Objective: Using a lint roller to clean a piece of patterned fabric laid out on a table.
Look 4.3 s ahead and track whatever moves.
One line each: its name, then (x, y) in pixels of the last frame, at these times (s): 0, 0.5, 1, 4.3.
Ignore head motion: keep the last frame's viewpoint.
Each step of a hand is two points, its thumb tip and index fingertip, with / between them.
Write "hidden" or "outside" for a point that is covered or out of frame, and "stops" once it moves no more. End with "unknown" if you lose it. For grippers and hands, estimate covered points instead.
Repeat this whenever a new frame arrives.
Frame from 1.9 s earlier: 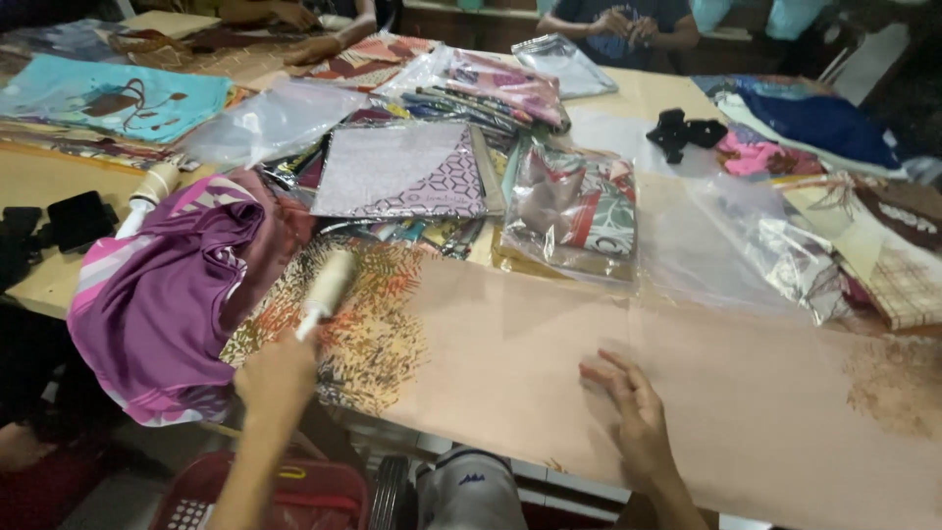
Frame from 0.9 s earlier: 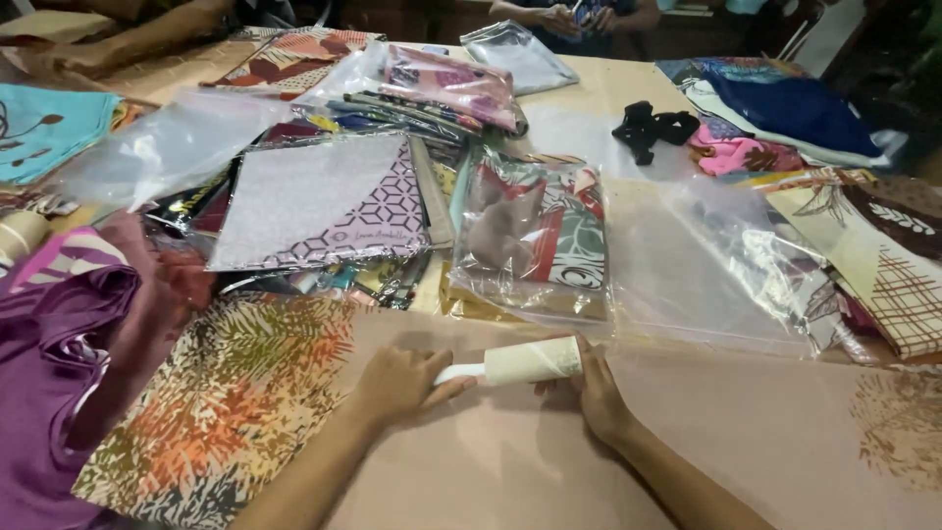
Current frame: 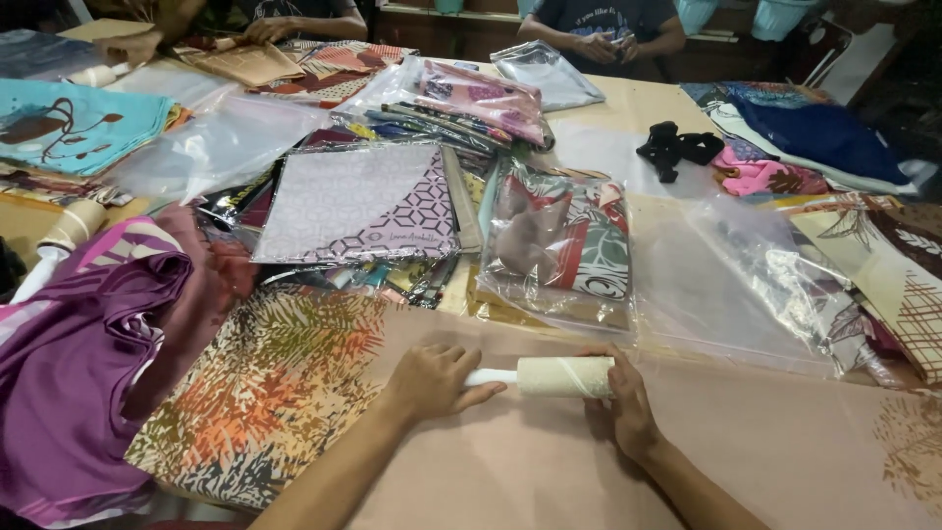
white-handled lint roller: (545, 377) (509, 363) (236, 338) (313, 353)
left hand: (501, 386)/(467, 368) (470, 390)/(439, 376) (239, 371)/(214, 410) (285, 392)/(257, 407)
right hand: (611, 368)/(579, 360) (631, 341)/(584, 326) (628, 344)/(586, 332) unknown

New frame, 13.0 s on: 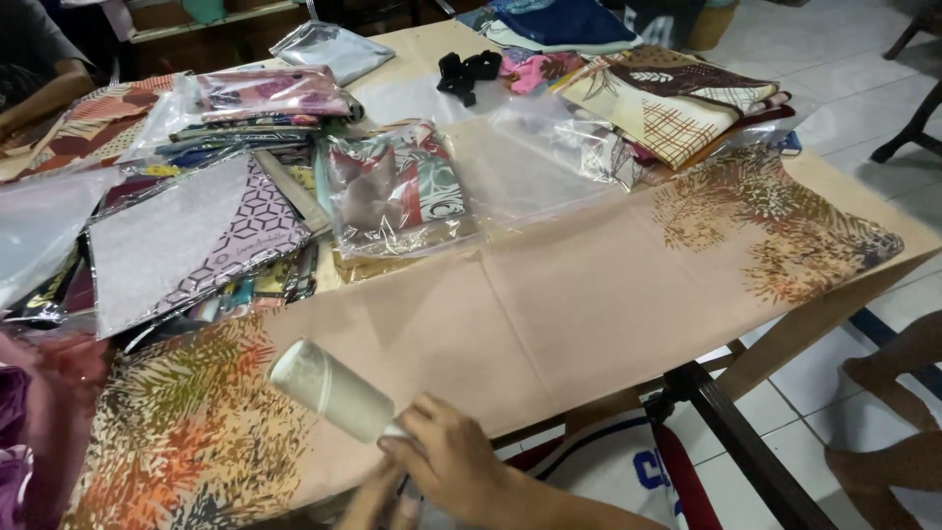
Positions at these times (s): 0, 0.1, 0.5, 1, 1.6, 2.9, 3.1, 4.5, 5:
white-handled lint roller: (350, 403) (365, 379) (574, 265) (531, 350) (690, 264) (735, 245) (754, 209) (810, 191) (863, 238)
right hand: (386, 440)/(405, 441) (397, 423)/(413, 416) (580, 290)/(581, 286) (561, 375)/(573, 366) (712, 287)/(727, 291) (775, 264)/(782, 276) (770, 236)/(780, 237) (817, 224)/(834, 222) (903, 276)/(911, 269)

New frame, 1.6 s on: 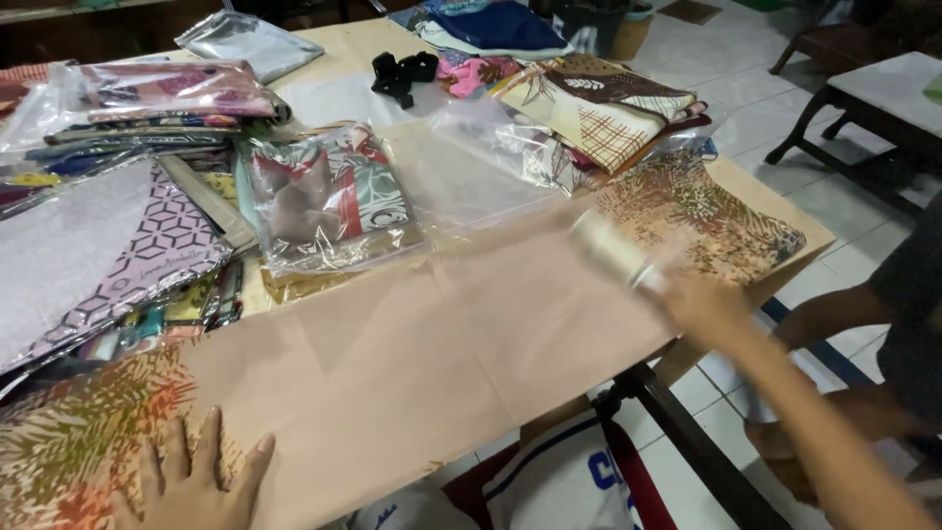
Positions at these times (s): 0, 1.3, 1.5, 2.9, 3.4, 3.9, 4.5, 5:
white-handled lint roller: (627, 262) (665, 241) (679, 206) (724, 189) (770, 231) (644, 266) (677, 257) (605, 242)
left hand: (271, 435)/(210, 410) (270, 434)/(207, 413) (269, 433)/(206, 410) (255, 445)/(224, 426) unknown
right hand: (649, 283)/(661, 286) (701, 258)/(706, 268) (694, 231)/(702, 231) (732, 219)/(745, 217) (804, 264)/(809, 257) (685, 302)/(687, 292) (698, 295)/(697, 279) (614, 274)/(625, 283)

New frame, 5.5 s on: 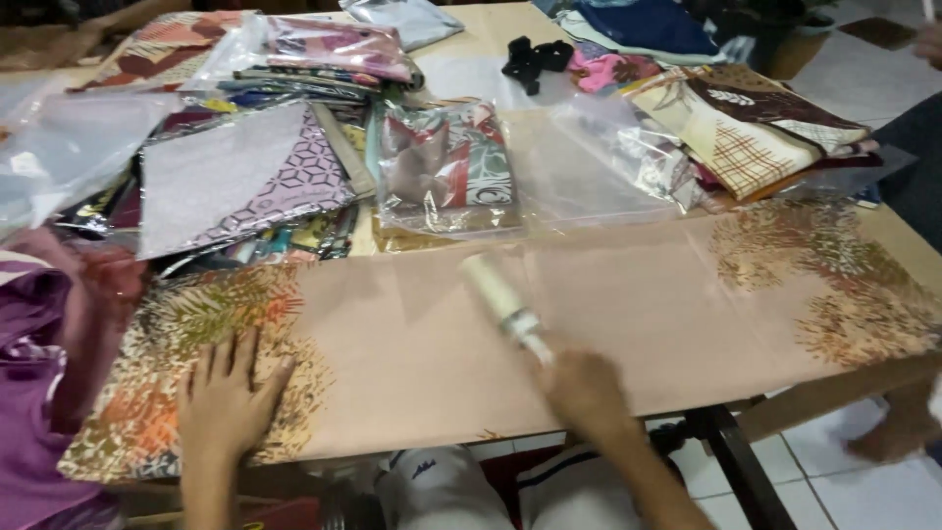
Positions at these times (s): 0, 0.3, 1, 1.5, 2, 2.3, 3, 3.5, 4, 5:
white-handled lint roller: (509, 309) (663, 293) (488, 327) (469, 405) (633, 341) (609, 337) (503, 387) (626, 342) (521, 145) (568, 157)
left hand: (291, 360)/(252, 324) (295, 356)/(254, 324) (344, 351)/(302, 313) (347, 350)/(308, 314) (347, 346)/(309, 312) (347, 349)/(308, 314) (345, 350)/(308, 316) (346, 349)/(309, 315) (341, 355)/(304, 322) (358, 276)/(328, 270)
right hand: (530, 358)/(554, 380) (662, 335)/(676, 350) (498, 374)/(520, 399) (494, 453)/(507, 433) (649, 403)/(652, 365) (624, 379)/(630, 365) (533, 433)/(542, 419) (644, 388)/(657, 377) (556, 178)/(577, 171) (585, 201)/(591, 178)

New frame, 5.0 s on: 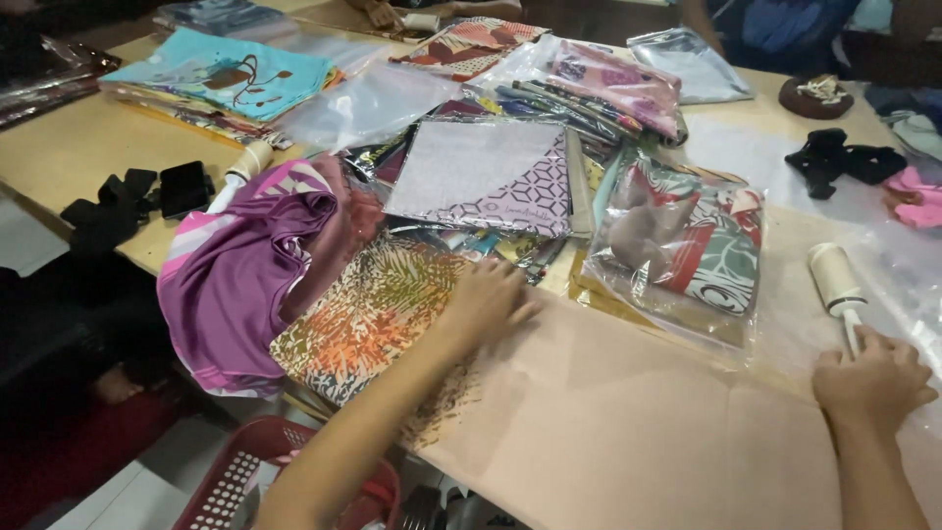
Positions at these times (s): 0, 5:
white-handled lint roller: (840, 291) (853, 327)

